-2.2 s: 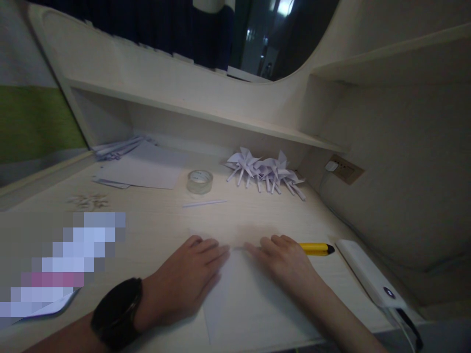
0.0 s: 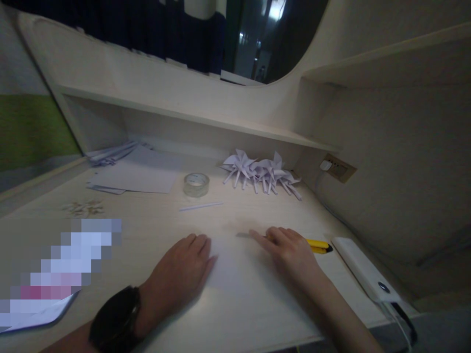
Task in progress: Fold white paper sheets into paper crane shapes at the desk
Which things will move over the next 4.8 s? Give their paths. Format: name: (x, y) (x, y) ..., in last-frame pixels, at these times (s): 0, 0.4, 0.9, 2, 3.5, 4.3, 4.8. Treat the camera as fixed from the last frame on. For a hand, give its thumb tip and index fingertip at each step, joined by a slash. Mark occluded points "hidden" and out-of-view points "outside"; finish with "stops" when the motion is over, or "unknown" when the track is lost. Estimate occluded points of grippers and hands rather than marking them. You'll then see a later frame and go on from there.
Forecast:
yellow utility knife: (307, 244) (310, 248) (321, 256) (317, 252) stops
square white paper sheet: (220, 267) (213, 257) (217, 268) hidden hidden hidden hidden
left hand: (213, 259)/(211, 255) (221, 287)/(235, 274) (231, 284)/(248, 268) (236, 281)/(250, 270) (235, 282)/(249, 268) stops
right hand: (267, 246)/(252, 233) (272, 246)/(255, 233) (283, 261)/(264, 249) (274, 262)/(261, 252) stops

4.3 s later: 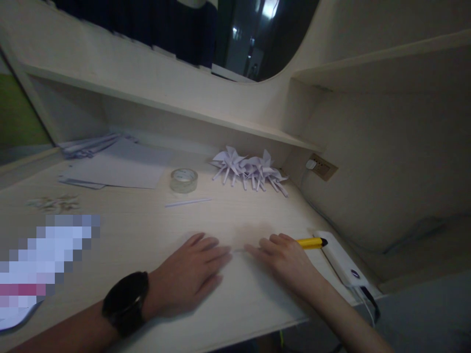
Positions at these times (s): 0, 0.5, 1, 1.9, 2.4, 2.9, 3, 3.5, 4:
left hand: (222, 276)/(237, 263) (222, 278)/(236, 261) (223, 280)/(235, 262) (225, 282)/(238, 260) (222, 281)/(236, 260) (222, 281)/(236, 258) (222, 281)/(237, 258) (222, 281)/(238, 258) (222, 272)/(235, 253)

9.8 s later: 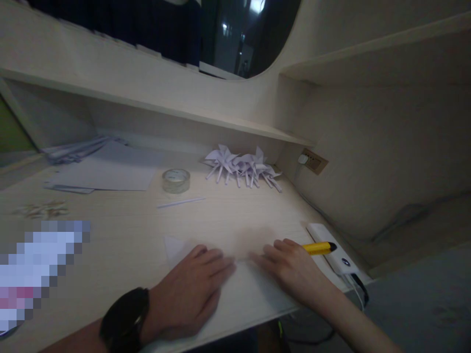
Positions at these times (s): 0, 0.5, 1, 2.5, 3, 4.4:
yellow utility knife: (307, 250) (308, 251) (307, 250) (307, 251) (288, 237) (281, 230)
square white paper sheet: (177, 251) (176, 251) (177, 252) (176, 252) (206, 265) (195, 231)
left hand: (222, 290)/(241, 273) (222, 291)/(240, 273) (220, 289)/(242, 273) (221, 291)/(241, 272) (217, 280)/(226, 258) (192, 199)/(194, 200)
right hand: (264, 266)/(252, 256) (265, 268)/(252, 258) (265, 267)/(251, 256) (266, 267)/(251, 256) (262, 234)/(252, 221) (245, 206)/(242, 207)

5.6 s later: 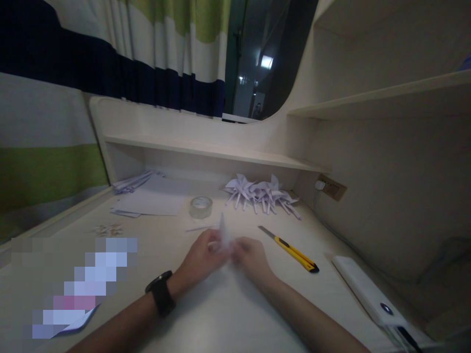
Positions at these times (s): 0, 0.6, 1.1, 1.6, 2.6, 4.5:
square white paper sheet: (223, 235) (228, 246) (224, 245) (217, 251) (215, 240) (203, 271)
left hand: (229, 249)/(222, 239) (225, 246)/(224, 230) (218, 235)/(217, 224) (212, 224)/(207, 217) (204, 225)/(206, 222) unknown
right hand: (231, 241)/(230, 251) (234, 240)/(236, 253) (228, 256)/(227, 245) (229, 257)/(227, 247) (237, 241)/(236, 239) (239, 245)/(241, 248)

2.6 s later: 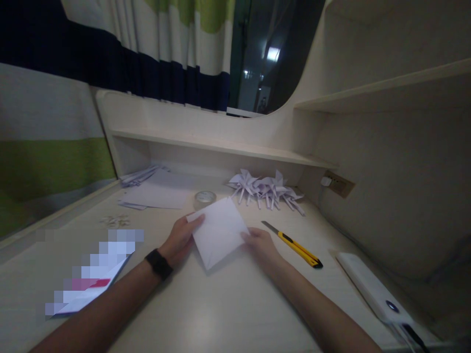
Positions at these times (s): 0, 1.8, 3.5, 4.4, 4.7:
square white paper sheet: (219, 232) (207, 261) stops
right hand: (240, 235)/(239, 233) (242, 239)/(244, 242) (240, 234)/(249, 251) stops

